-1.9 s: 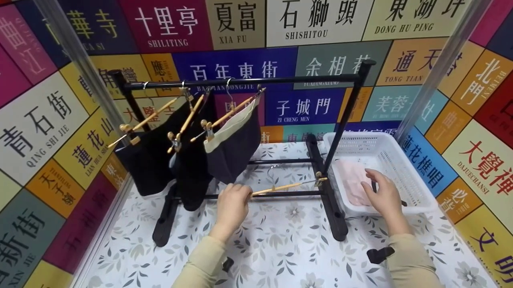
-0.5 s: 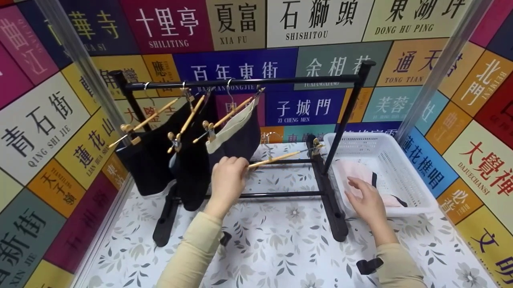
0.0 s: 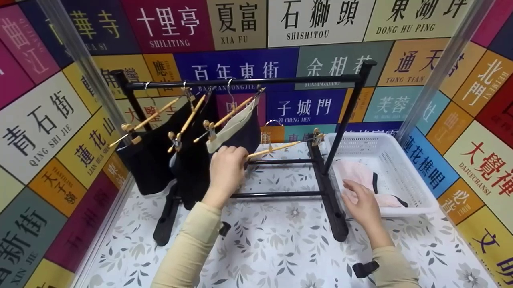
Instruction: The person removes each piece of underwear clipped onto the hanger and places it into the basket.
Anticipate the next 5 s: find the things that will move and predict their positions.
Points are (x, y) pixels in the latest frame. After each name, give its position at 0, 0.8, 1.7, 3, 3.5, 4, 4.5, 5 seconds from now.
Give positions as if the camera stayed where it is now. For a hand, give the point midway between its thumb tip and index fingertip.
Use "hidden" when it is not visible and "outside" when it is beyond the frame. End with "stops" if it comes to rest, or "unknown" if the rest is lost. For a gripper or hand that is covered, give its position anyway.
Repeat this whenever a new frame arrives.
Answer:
wooden clip hanger: (271, 150) (271, 132) (267, 112) (264, 109) stops
navy underwear with cream waistband: (238, 134) (238, 134) (238, 134) (238, 134) (238, 134) (238, 134) (238, 134) (239, 145)
left hand: (251, 153) (251, 137) (248, 122) (244, 122) (246, 123) (248, 118) (241, 113) (230, 109)
right hand: (348, 184) (334, 187) (324, 189) (312, 180) (307, 177) (303, 176) (299, 181) (295, 186)

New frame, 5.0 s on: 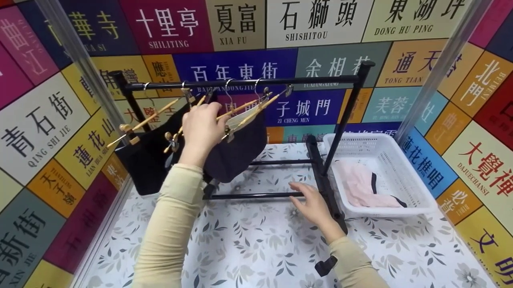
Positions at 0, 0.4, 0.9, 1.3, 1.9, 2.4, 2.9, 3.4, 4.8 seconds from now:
wooden clip hanger: (230, 113) (230, 113) (230, 113) (230, 113) (230, 113) (227, 111) (224, 112) (222, 122) (246, 165)
navy underwear with cream waistband: (237, 146) (236, 146) (236, 146) (236, 146) (235, 145) (235, 143) (235, 143) (232, 148) (250, 187)
left hand: (229, 110) (223, 111) (222, 117) (221, 119) (220, 125) (216, 121) (214, 121) (212, 130) (234, 170)
right hand: (294, 186) (291, 189) (288, 191) (288, 191) (288, 180) (289, 173) (291, 170) (293, 169) (299, 157)

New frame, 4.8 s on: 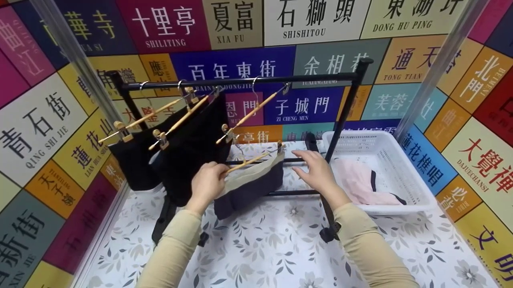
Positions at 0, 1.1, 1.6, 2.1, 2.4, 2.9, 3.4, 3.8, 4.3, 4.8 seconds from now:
wooden clip hanger: (244, 164) (259, 181) (261, 186) (265, 186) stops
navy underwear with cream waistband: (248, 186) (257, 194) (260, 197) (264, 198) (266, 198) stops
left hand: (232, 169) (244, 183) (246, 185) (249, 184) stops
right hand: (298, 156) (300, 163) (303, 172) (310, 175) (313, 176) (314, 178) stops

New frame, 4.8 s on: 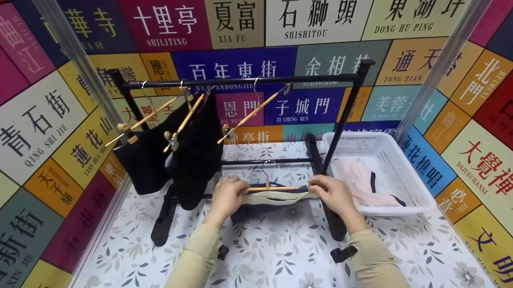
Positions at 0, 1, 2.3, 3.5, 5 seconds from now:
right hand: (314, 181) (314, 179) (315, 176) (301, 180) (299, 186)

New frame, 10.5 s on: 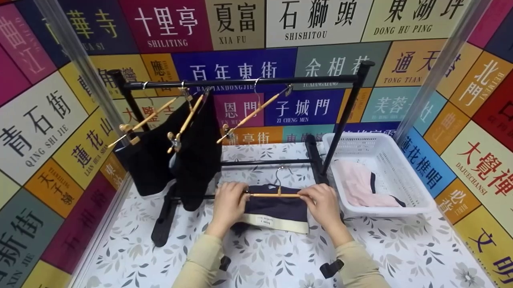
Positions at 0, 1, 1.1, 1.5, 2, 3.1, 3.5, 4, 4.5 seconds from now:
wooden clip hanger: (279, 195) (276, 197) (276, 196) (275, 198) (273, 198) (271, 201) (271, 201) (270, 201) (261, 201)
left hand: (253, 186) (261, 185) (262, 186) (266, 189) (267, 191) (263, 197) (263, 197) (261, 198) (251, 199)
right hand: (304, 190) (301, 191) (301, 191) (299, 192) (299, 192) (296, 194) stops

